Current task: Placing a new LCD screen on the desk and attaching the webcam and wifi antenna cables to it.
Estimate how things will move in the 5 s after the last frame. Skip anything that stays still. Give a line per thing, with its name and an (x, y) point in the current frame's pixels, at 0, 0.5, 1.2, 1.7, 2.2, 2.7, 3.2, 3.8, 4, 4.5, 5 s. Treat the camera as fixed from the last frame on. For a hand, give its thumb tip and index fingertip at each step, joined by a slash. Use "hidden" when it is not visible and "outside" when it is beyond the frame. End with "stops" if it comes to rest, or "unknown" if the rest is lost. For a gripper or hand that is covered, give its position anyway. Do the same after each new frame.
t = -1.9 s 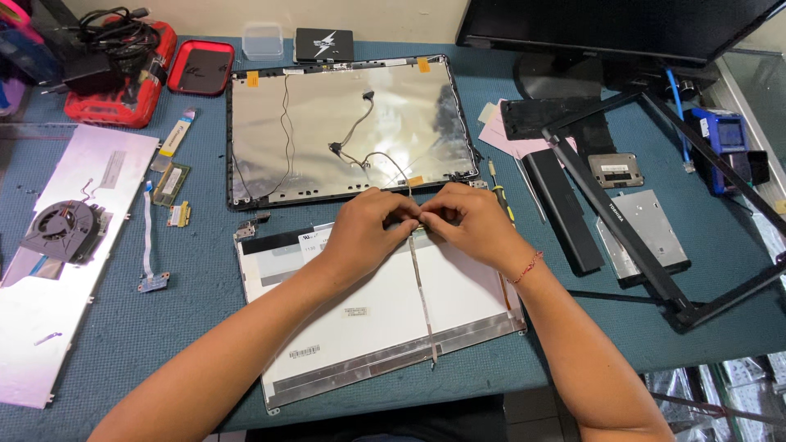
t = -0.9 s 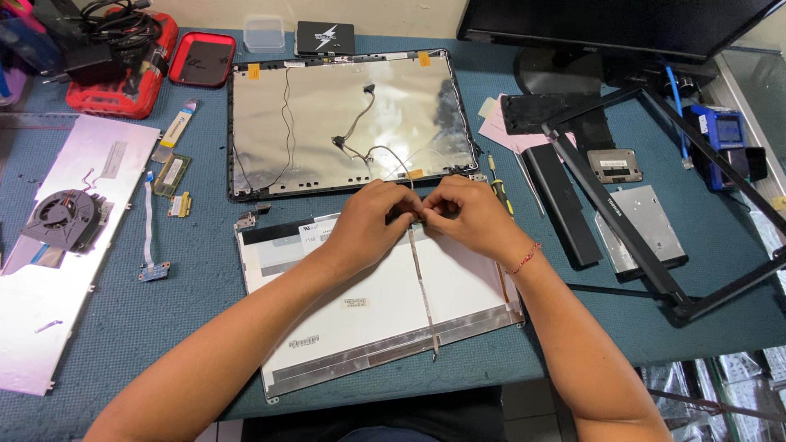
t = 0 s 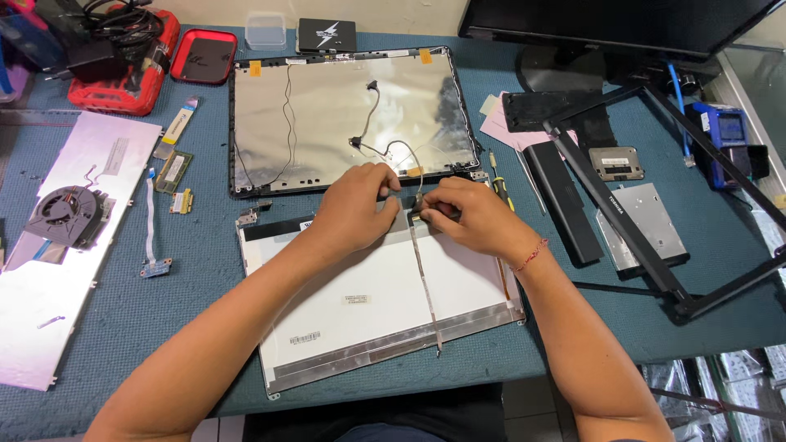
grey display and webcam cable: (394, 141) (394, 140) (396, 145) (388, 142) (379, 146) (375, 156) (383, 146) (380, 148) (381, 146) (386, 146) (381, 152)

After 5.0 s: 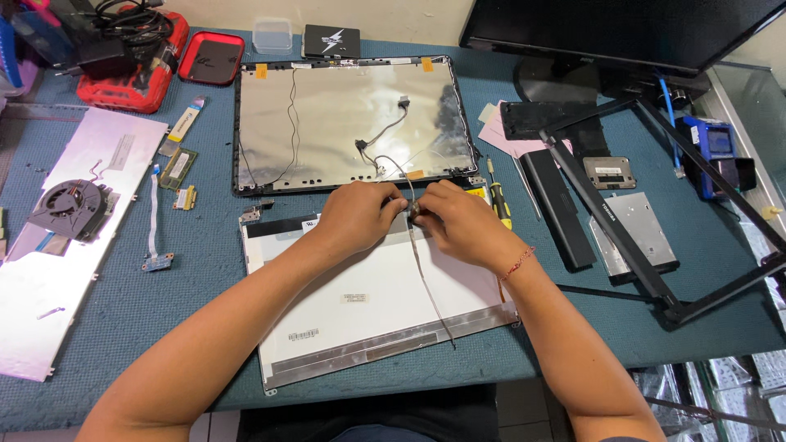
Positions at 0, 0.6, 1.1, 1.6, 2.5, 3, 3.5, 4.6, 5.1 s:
LCD screen panel: (379, 295) (379, 295) (379, 295) (379, 295) (379, 295) (385, 286) (373, 300) (369, 7) (369, 40)
left hand: (401, 205)/(399, 208) (409, 220)/(402, 206) (406, 218)/(402, 207) (413, 214)/(403, 210) (296, 280)/(327, 277) (243, 290)/(268, 285) (221, 301)/(249, 290) (219, 56)/(240, 72) (224, 58)/(244, 67)
right hand: (423, 225)/(423, 223) (416, 226)/(421, 198) (418, 232)/(427, 209) (422, 231)/(434, 211) (507, 204)/(497, 194) (508, 220)/(490, 219) (499, 235)/(487, 226) (516, 61)/(500, 68) (450, 87)/(454, 85)

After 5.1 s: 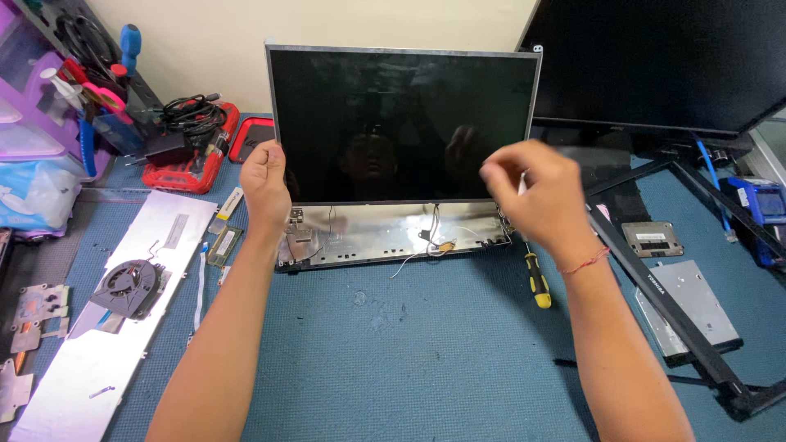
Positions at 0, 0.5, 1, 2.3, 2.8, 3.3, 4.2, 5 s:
LCD screen panel: (402, 125) (396, 131) (392, 144) (389, 154) (389, 154) (388, 153) (381, 163) (387, 183)
grey display and webcam cable: (431, 236) (432, 245) (470, 258) (448, 343) stops
thin black antenna wire: (329, 230) (329, 230) (329, 230) (329, 230) (301, 265) (294, 278) (297, 334) (297, 334)
left hand: (270, 149)/(287, 155) (265, 155)/(279, 154) (264, 157)/(280, 155) (262, 165)/(277, 166) (263, 159)/(279, 161) (263, 157)/(281, 158) (261, 164)/(277, 167) (279, 190)/(287, 184)
right hand: (482, 172)/(486, 171) (439, 279)/(439, 251) (445, 284)/(443, 277) (373, 285)/(361, 270) (339, 261)/(338, 252) (319, 268)/(321, 261) (504, 169)/(521, 142) (488, 216)/(493, 181)

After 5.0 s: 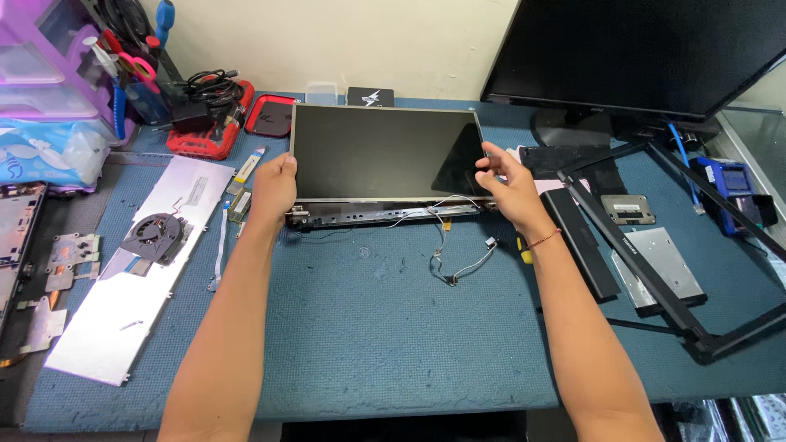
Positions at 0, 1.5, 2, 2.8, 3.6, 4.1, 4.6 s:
LCD screen panel: (389, 152) (388, 163) (390, 157) (396, 174) (405, 181) stops
foil-lined laptop lid: (391, 206) (388, 167) (387, 161) (392, 173) (400, 181) stops
left hand: (291, 159)/(298, 154) (321, 173)/(298, 168) (280, 158)/(271, 148) (270, 141)/(275, 135) (330, 142)/(305, 106) (309, 143)/(284, 108) (301, 140)/(294, 106)
right hand: (479, 181)/(484, 150) (494, 199)/(501, 158) (494, 196)/(505, 157) (504, 166)/(497, 156) (519, 165)/(515, 185) (522, 168)/(523, 192) (531, 169)/(531, 191)

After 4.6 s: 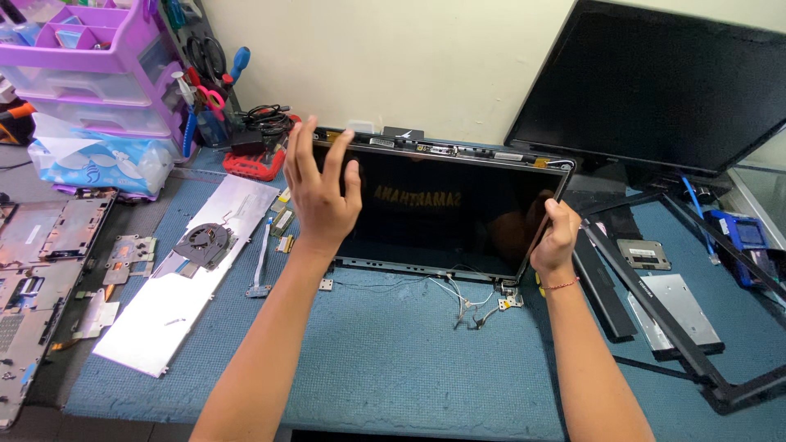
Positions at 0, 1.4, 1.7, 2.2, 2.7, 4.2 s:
LCD screen panel: (434, 211) (421, 203) (423, 204) (430, 211) (418, 219) (430, 217)
foil-lined laptop lid: (434, 209) (421, 201) (423, 202) (431, 209) (418, 217) (429, 218)
left hand: (352, 166)/(350, 138) (440, 156)/(435, 145) (440, 158)/(435, 145) (403, 163)/(400, 145) (322, 146)/(309, 123) (329, 217)/(334, 204)
right hand: (550, 208)/(550, 228) (457, 154)/(460, 146) (458, 155)/(461, 146) (544, 175)/(555, 165) (514, 225)/(516, 235) (549, 223)/(532, 226)

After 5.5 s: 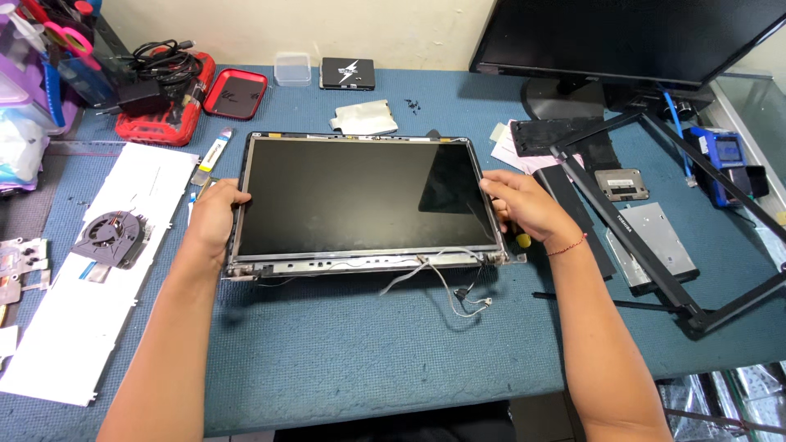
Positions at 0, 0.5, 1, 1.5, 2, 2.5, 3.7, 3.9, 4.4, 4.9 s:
LCD screen panel: (366, 198) (358, 191) (340, 181) (353, 182) (363, 200) stops
foil-lined laptop lid: (366, 201) (358, 195) (340, 185) (352, 186) (363, 205) stops
grey display and webcam cable: (454, 301) (454, 301) (454, 301) (454, 301) (454, 301) (454, 301) (454, 301) (448, 329) (428, 226) (480, 203)
red and black screwdriver: hidden hidden (464, 166) (518, 130) (495, 150) stops
left hand: (245, 199)/(249, 189) (239, 187)/(248, 191) (215, 173)/(225, 172) (225, 177)/(236, 175) (247, 184)/(254, 186) (335, 218)/(302, 171) (415, 280)/(427, 252) (398, 269)/(393, 253) (386, 260)/(385, 238) (375, 260)/(378, 259)
right hand: (487, 190)/(478, 186) (493, 211)/(475, 163) (466, 188)/(465, 175) (539, 159)/(544, 151) (500, 178)/(515, 169) (489, 235)/(485, 225) (460, 345)/(483, 319) (460, 337)/(471, 337) (438, 244)/(434, 217) (520, 181)/(477, 223)

